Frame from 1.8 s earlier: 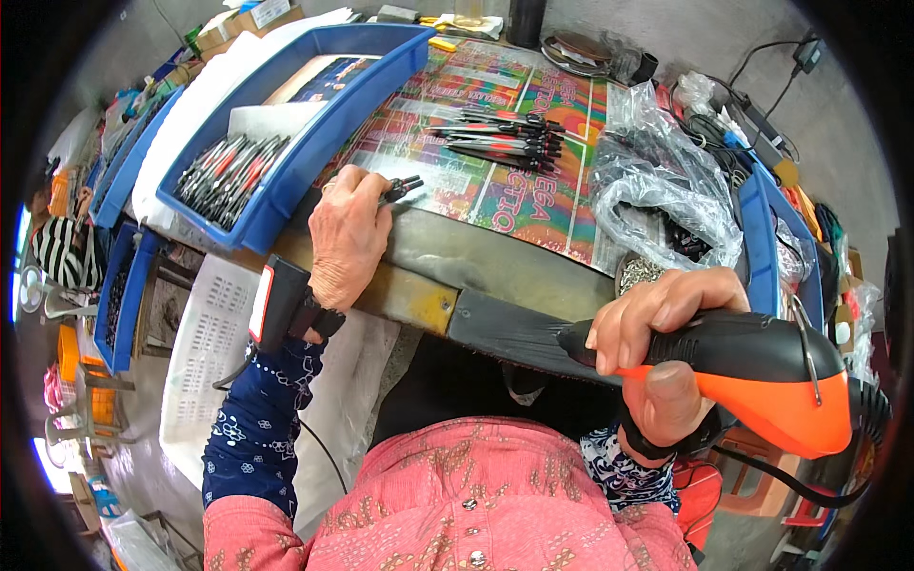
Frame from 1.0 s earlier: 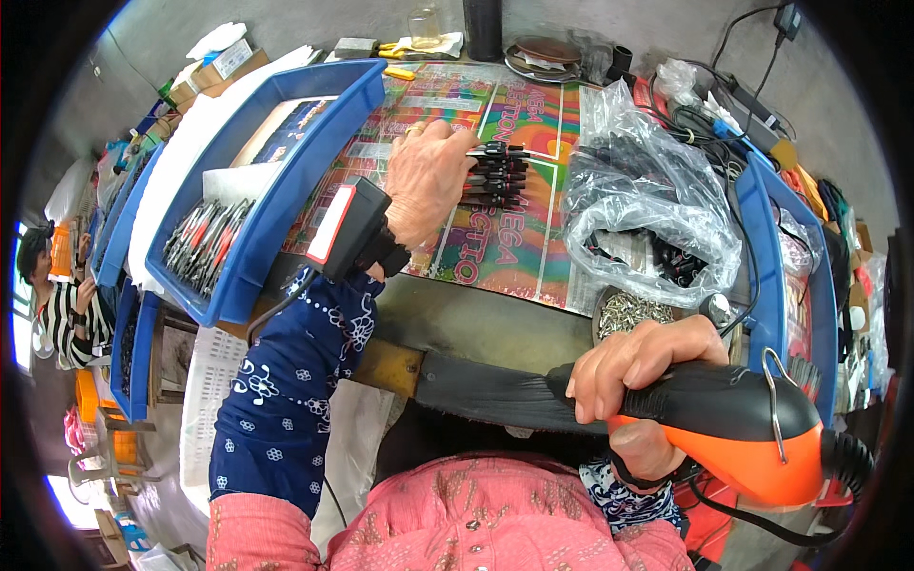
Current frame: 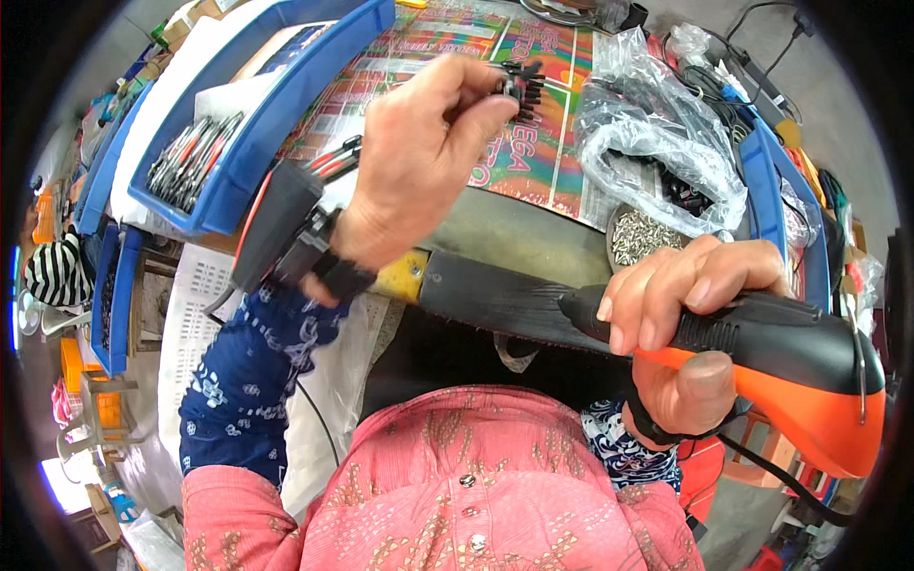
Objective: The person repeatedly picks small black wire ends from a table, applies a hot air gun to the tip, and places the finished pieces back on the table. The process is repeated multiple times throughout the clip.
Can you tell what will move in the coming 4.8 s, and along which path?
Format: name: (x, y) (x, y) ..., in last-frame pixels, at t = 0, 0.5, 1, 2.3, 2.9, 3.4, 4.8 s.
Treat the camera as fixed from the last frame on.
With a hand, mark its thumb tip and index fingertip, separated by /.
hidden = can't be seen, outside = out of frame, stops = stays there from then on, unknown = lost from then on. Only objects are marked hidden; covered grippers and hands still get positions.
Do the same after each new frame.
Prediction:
orange and black electric tool: (764, 364) (699, 424) (638, 421) (557, 419) (561, 402) hidden hidden
black and red pen-shaped piece: (493, 91) (439, 336) (459, 329) stops
left hand: (511, 101)/(496, 91) (454, 339)/(461, 325) (480, 327)/(483, 333) (485, 333)/(486, 341) (486, 333)/(487, 341) (487, 332)/(488, 342) (486, 334)/(480, 347)
right hand: (710, 381)/(709, 272) (652, 481)/(660, 310) (617, 500)/(586, 325) (517, 522)/(547, 353) (518, 455)/(542, 312) unknown

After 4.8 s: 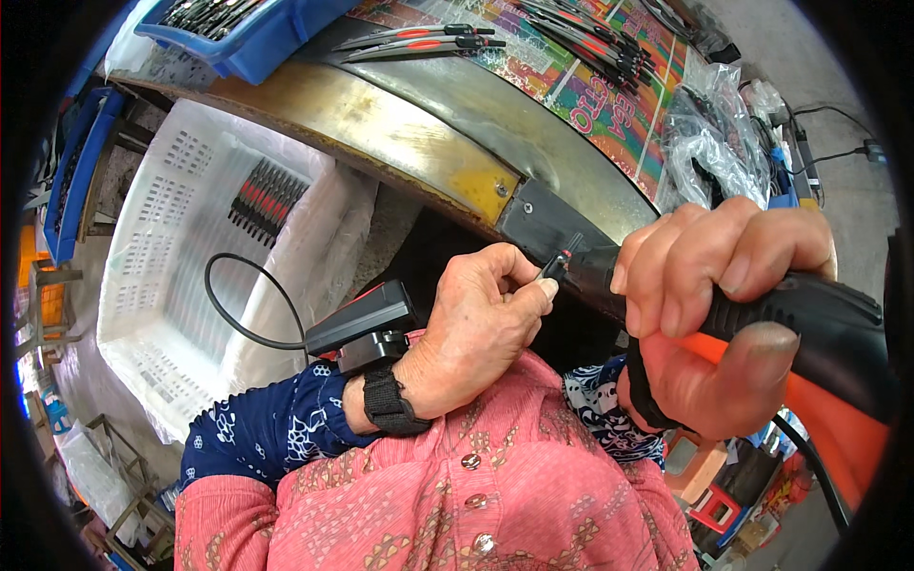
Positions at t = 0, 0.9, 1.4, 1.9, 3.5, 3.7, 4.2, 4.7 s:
orange and black electric tool: hidden (807, 425) (820, 411) (816, 373) (815, 407) (811, 424) (805, 407) (797, 402)
black and red pen-shaped piece: (551, 270) (549, 276) (436, 67) hidden (443, 55) stops
black and red pen-shaped piece: hidden hidden hidden hidden (543, 222) (540, 265) (549, 268) (553, 270)
left hand: (553, 285)/(542, 297) (545, 290)/(535, 270) (452, 77)/(457, 51) (519, 34)/(530, 24) (545, 236)/(538, 211) (536, 279)/(535, 276) (549, 279)/(545, 286) (555, 281)/(546, 289)

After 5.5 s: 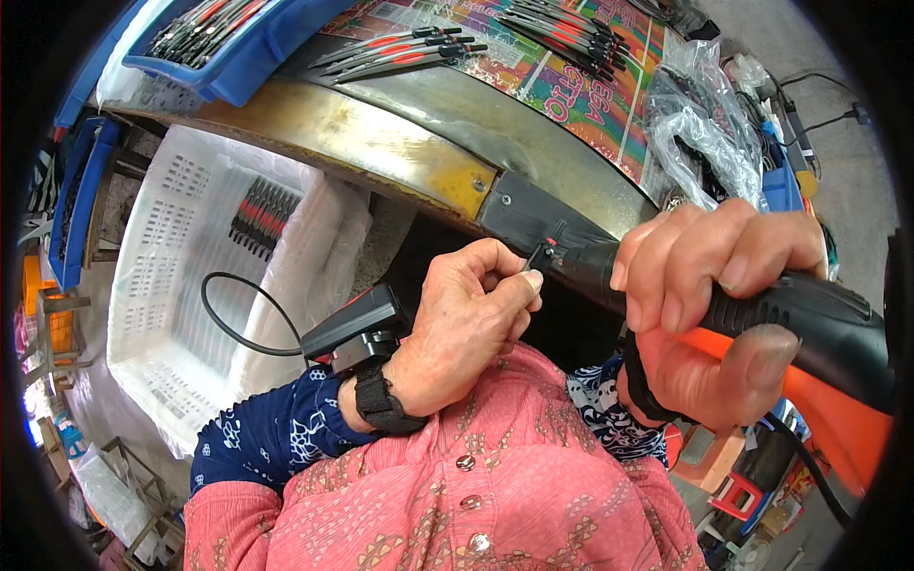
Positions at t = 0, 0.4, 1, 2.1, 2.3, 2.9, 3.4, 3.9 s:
orange and black electric tool: (788, 347) (782, 344) (779, 346) (771, 306) (773, 308) (809, 388) (823, 378) (822, 351)
black and red pen-shaped piece: (537, 260) (532, 265) (525, 263) (518, 258) (520, 260) (529, 286) (438, 84) (448, 46)
left hand: (541, 274)/(533, 282) (541, 276)/(533, 284) (538, 278)/(532, 284) (534, 276)/(528, 287) (536, 273)/(531, 285) (533, 283)/(521, 276) (437, 102)/(436, 82) (468, 57)/(475, 47)
right hand: (793, 432)/(752, 247) (791, 436)/(748, 254) (791, 451)/(753, 265) (803, 312)/(716, 203) (777, 297)/(710, 203) (785, 442)/(755, 249) (740, 395)/(789, 289) (767, 345)/(774, 271)

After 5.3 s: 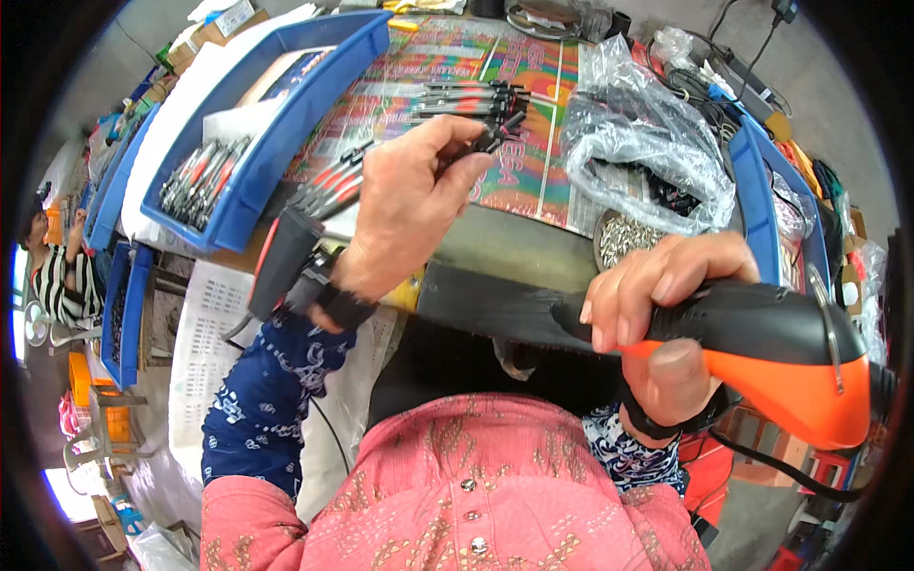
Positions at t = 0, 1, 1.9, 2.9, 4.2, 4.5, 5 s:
orange and black electric tool: (750, 348) (596, 390) (544, 380) (496, 367) (450, 357) (450, 342) (436, 327)
black and red pen-shaped piece: (471, 147) (449, 337) stops
left hand: (484, 165)/(477, 145) (475, 336)/(477, 339) (476, 339)/(478, 342) (480, 343)/(479, 347) stops
right hand: (630, 367)/(673, 276) (577, 476)/(551, 309) (539, 488)/(525, 313) (482, 456)/(502, 297) (394, 385)/(471, 276) (393, 357)/(465, 270) (373, 324)/(451, 259)

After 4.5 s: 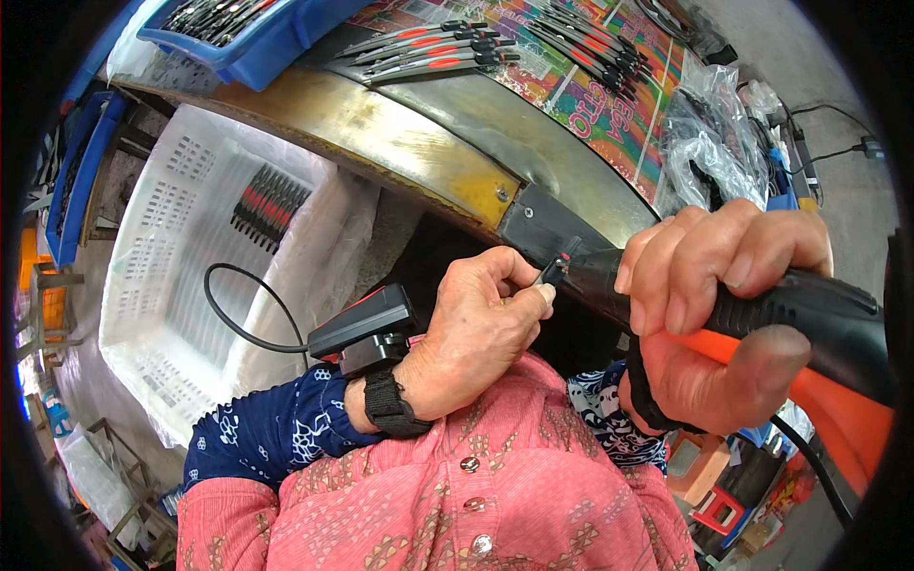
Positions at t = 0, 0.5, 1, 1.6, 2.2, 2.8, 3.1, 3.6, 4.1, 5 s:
orange and black electric tool: (785, 343) (783, 324) (796, 363) (819, 410) (816, 373) (812, 363) (807, 357) (819, 376) (816, 396) (806, 401)
black and red pen-shaped piece: (550, 274) (549, 273) (550, 274) (466, 108) (467, 67) hidden hidden hidden (453, 69) (453, 69)
black and red pen-shaped piece: hidden hidden hidden hidden hidden (583, 66) (583, 75) (618, 77) (563, 218) (545, 271)
left hand: (549, 291)/(543, 299) (547, 288)/(540, 298) (545, 293)/(538, 296) (470, 124)/(467, 97) (486, 74)/(497, 54) (578, 75)/(589, 63) (580, 84)/(589, 70) (621, 98)/(628, 78) (565, 236)/(562, 209) (546, 278)/(542, 289)
right hand: (800, 357)/(732, 249) (801, 315)/(726, 231) (770, 372)/(729, 227) (744, 411)/(793, 314) (770, 367)/(774, 295) (773, 345)/(774, 291) (761, 338)/(769, 287) (783, 371)/(787, 304) (797, 426)/(797, 321) (776, 463)/(772, 314)

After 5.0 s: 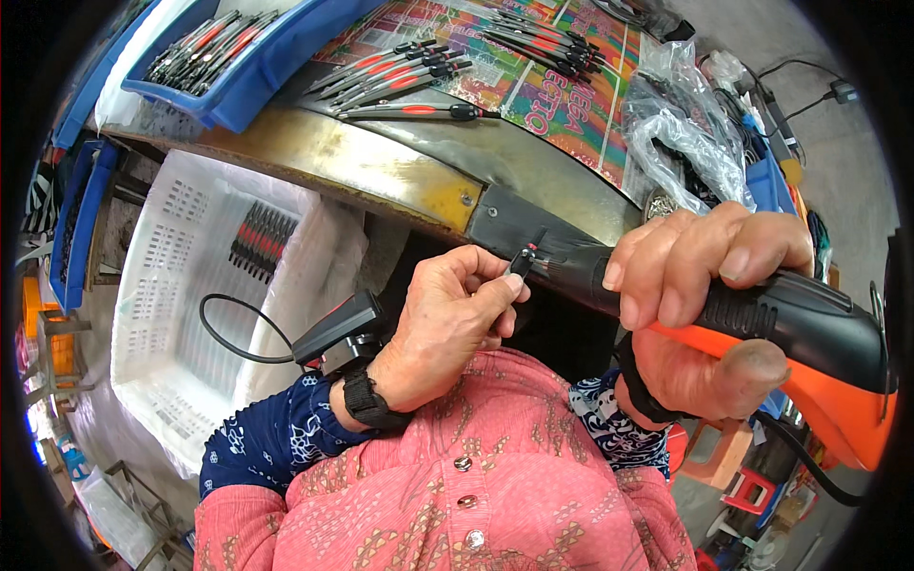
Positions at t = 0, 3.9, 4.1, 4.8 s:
orange and black electric tool: (785, 337) (715, 238) (710, 240) (803, 352)
left hand: (520, 273)/(518, 284) (520, 282)/(515, 290) (521, 281)/(515, 289) (501, 281)/(495, 256)
right hand: (762, 411)/(728, 255) (708, 231)/(658, 178) (692, 215)/(652, 174) (804, 420)/(759, 263)

